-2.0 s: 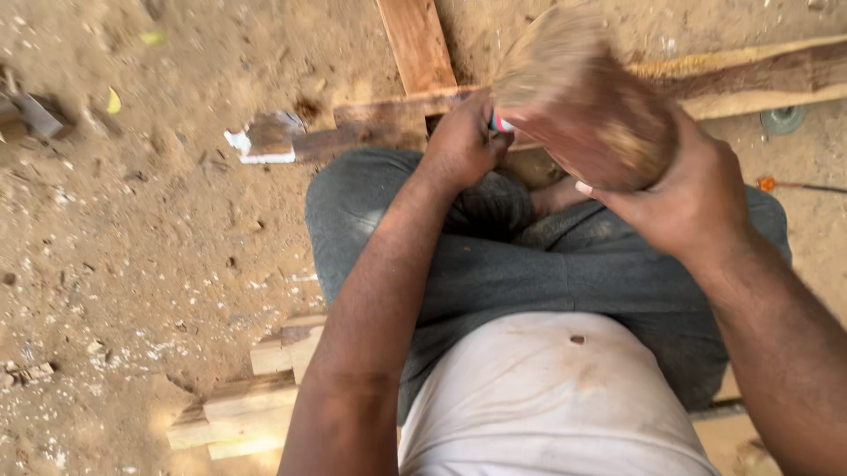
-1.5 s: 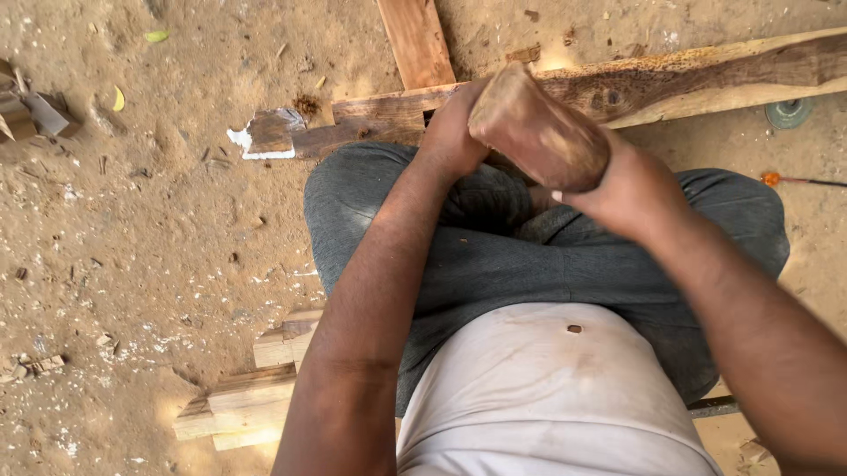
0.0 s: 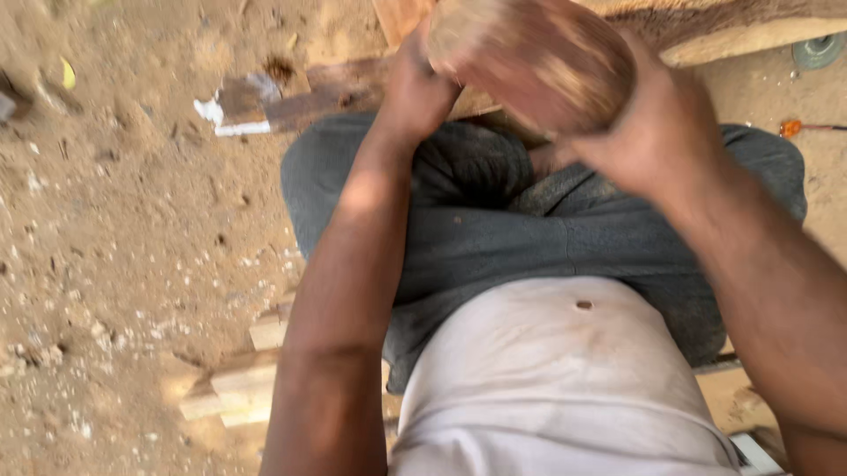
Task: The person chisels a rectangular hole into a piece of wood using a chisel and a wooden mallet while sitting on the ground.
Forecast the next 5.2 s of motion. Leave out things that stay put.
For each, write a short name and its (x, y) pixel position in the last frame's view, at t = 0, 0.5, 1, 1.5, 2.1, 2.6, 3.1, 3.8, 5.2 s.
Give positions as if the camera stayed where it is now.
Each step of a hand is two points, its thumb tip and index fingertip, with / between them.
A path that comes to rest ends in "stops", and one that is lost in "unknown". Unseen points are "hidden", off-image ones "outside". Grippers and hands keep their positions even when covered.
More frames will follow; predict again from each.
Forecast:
wooden mallet: (549, 66) (547, 64) (535, 70) (536, 62) (537, 65) (550, 79) (535, 56) (526, 61) (734, 205)
chisel with teal and red handle: (462, 53) (456, 74) (455, 67) (454, 60) (427, 36) (435, 51) hidden hidden (390, 15)
left hand: (479, 50)/(477, 13) (479, 60)/(481, 16) (470, 47)/(473, 26) (474, 50)/(467, 17) (474, 51)/(473, 28) (480, 51)/(477, 15) (485, 45)/(487, 14) (484, 37)/(484, 8) outside
right hand: (549, 155)/(613, 22) (547, 152)/(580, 45) (536, 157)/(580, 45) (542, 148)/(573, 69) (543, 154)/(579, 75) (529, 157)/(569, 57) (540, 137)/(569, 61) (538, 147)/(574, 62) (700, 255)/(720, 249)

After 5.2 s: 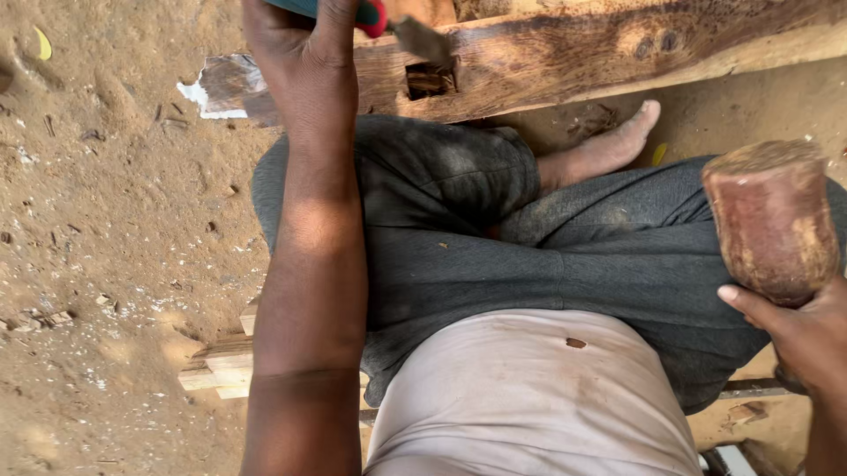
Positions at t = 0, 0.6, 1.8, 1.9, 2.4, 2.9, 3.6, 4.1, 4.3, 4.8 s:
wooden mallet: (776, 235) (757, 214) (743, 234) (747, 239) (753, 219) (755, 210) (754, 207) (750, 174) (664, 142) (539, 57)
chisel with teal and red handle: (368, 16) (433, 112) outside (356, 8) (389, 20) (409, 34) (437, 46) (417, 80) (408, 89) (422, 76)
left hand: outside (423, 125)/(419, 99) outside/(392, 6) outside/(392, 13) (464, 9)/(418, 36) (481, 35)/(435, 51) (502, 46)/(457, 55) (490, 83)/(435, 85) (474, 86)/(435, 82) (463, 72)/(422, 10)
right hand: (724, 287)/(749, 282) (708, 265)/(730, 270) (707, 293)/(723, 282) (714, 283)/(730, 292) (735, 271)/(736, 292) (732, 265)/(744, 282) (728, 258)/(742, 277) (701, 232)/(720, 227) (586, 232)/(637, 151) (562, 182)/(632, 49)

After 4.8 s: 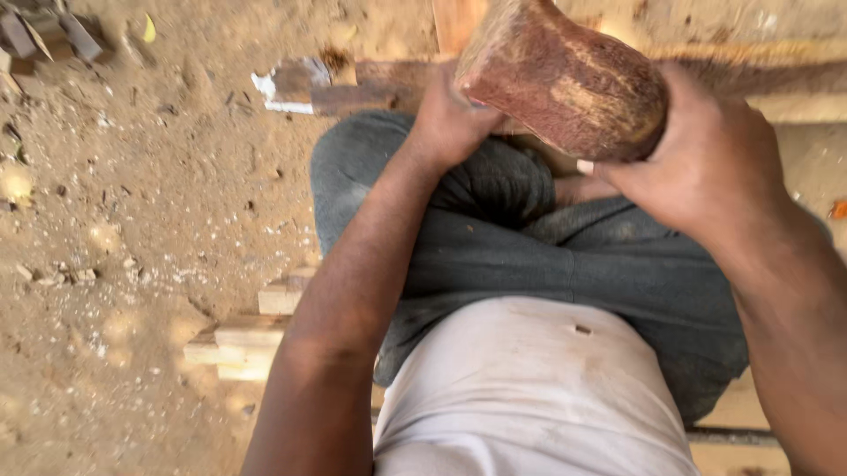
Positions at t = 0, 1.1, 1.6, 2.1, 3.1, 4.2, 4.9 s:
wooden mallet: (576, 86) (561, 111) (566, 145) (739, 253) (755, 255) (606, 92) (639, 176)
chisel with teal and red handle: (475, 103) (483, 103) (489, 125) (467, 33) (497, 43) (486, 72) (452, 72)
left hand: (508, 104)/(484, 57) (528, 117)/(510, 106) (528, 138)/(522, 111) (507, 32)/(483, 19) (546, 51)/(525, 47) (524, 76)/(505, 76) (475, 45)/(469, 69)
right hand: (582, 180)/(640, 89) (556, 169)/(602, 99) (562, 217)/(596, 153) (706, 300)/(733, 303) (723, 303)/(744, 313) (546, 149)/(586, 73) (613, 251)/(645, 186)

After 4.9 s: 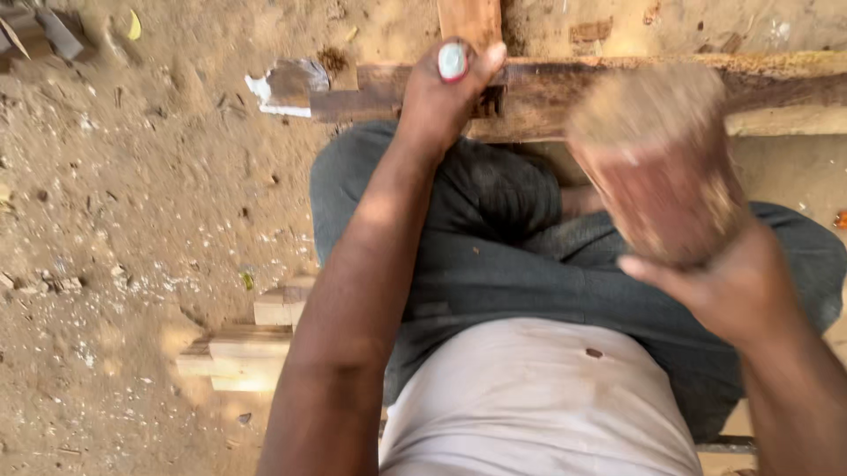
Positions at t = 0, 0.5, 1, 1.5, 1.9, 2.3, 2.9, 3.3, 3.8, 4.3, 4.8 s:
wooden mallet: (666, 185) (759, 283) (749, 292) (725, 139) (589, 109) (661, 201) (737, 250) (732, 249) (729, 244) (758, 204) (761, 112)
chisel with teal and red handle: (454, 66) (480, 6) (494, 53) (512, 95) (487, 66) (458, 32) (491, 60) (486, 60) (536, 74) (524, 72) (518, 83)
left hand: (480, 35)/(472, 61) (525, 5)/(503, 1) (546, 69)/(502, 62) (557, 114)/(517, 98) (528, 111)/(520, 77) (519, 30)/(488, 38) (553, 67)/(515, 71) (551, 67)/(514, 67) (589, 89)/(544, 87) (582, 86)/(536, 89) (576, 95)/(529, 98)
right hand: (636, 268)/(672, 194) (713, 329)/(736, 352) (712, 340)/(726, 344) (648, 214)/(688, 160) (582, 185)/(641, 94) (627, 275)/(662, 223) (704, 302)/(731, 282) (701, 300)/(727, 279) (697, 297)/(724, 279) (690, 266)/(731, 226) (658, 205)/(719, 131)

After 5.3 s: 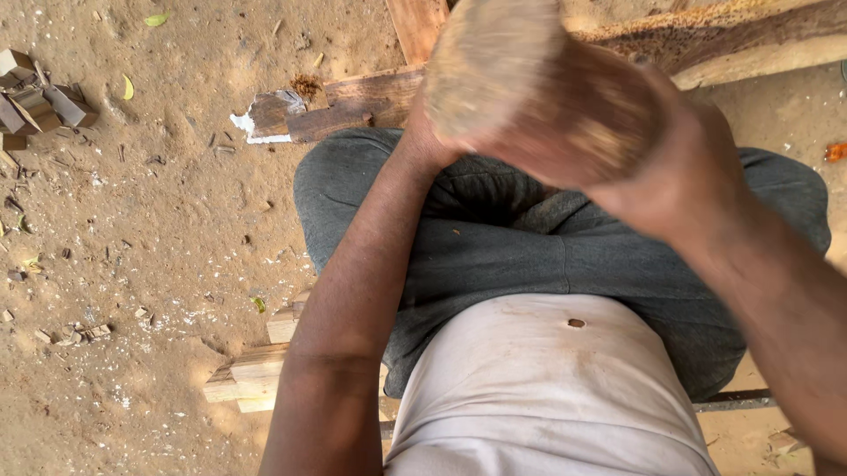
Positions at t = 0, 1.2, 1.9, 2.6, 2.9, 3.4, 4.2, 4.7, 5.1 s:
wooden mallet: (562, 106) (547, 40) (555, 69) (676, 180) (750, 234) (748, 235) (732, 183) (672, 14) (605, 28)
chisel with teal and red handle: hidden (470, 74) (475, 113) (431, 37) outside (454, 12) (456, 44) (442, 23) (466, 35)
left hand: (497, 109)/(491, 74) (513, 84)/(498, 51) (503, 120)/(488, 84) outside/(453, 7) outside (499, 3)/(484, 18) (504, 38)/(478, 50) (481, 2)/(475, 12) (511, 31)/(494, 36)
right hand: (554, 168)/(594, 83) (571, 123)/(608, 28) (566, 141)/(606, 57) (659, 253)/(687, 203) (709, 286)/(738, 291) (709, 282)/(732, 294) (691, 240)/(720, 245) (594, 65)/(581, 6) (591, 72)/(629, 17)

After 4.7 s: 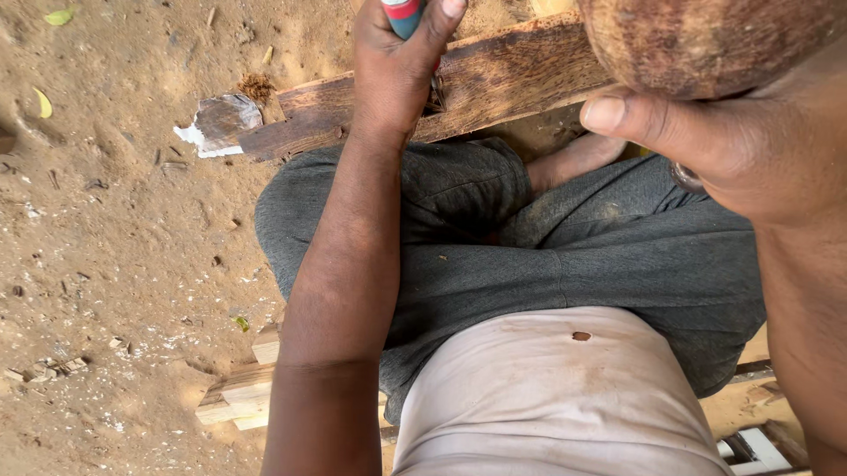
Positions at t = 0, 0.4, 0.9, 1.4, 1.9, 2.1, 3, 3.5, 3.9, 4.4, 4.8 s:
wooden mallet: (701, 46) (606, 31) (582, 34) (564, 88) (665, 164) (729, 240) (716, 210) (692, 163) (696, 164) (714, 118) (505, 88)
chisel with teal and red handle: (410, 29) (439, 40) (469, 61) (442, 52) (410, 41) (373, 38) (414, 67) (392, 78) (392, 72) (427, 69) (412, 70)
left hand: (455, 4)/(449, 10) (493, 36)/(473, 38) (517, 65)/(503, 22) (505, 82)/(496, 49) (475, 53)/(436, 30) (424, 41)/(397, 31) (470, 68)/(424, 76) (452, 69)/(414, 86) (451, 61)/(416, 83) (489, 67)/(447, 80) (465, 94)/(456, 72)
right hand: (601, 109)/(580, 30) (590, 85)/(634, 16) (598, 114)/(652, 12) (563, 162)/(614, 64) (659, 238)/(685, 175) (701, 289)/(722, 263) (702, 265)/(722, 262) (674, 226)/(696, 196) (678, 227)/(700, 198) (619, 190)/(669, 117) (545, 176)/(604, 55)

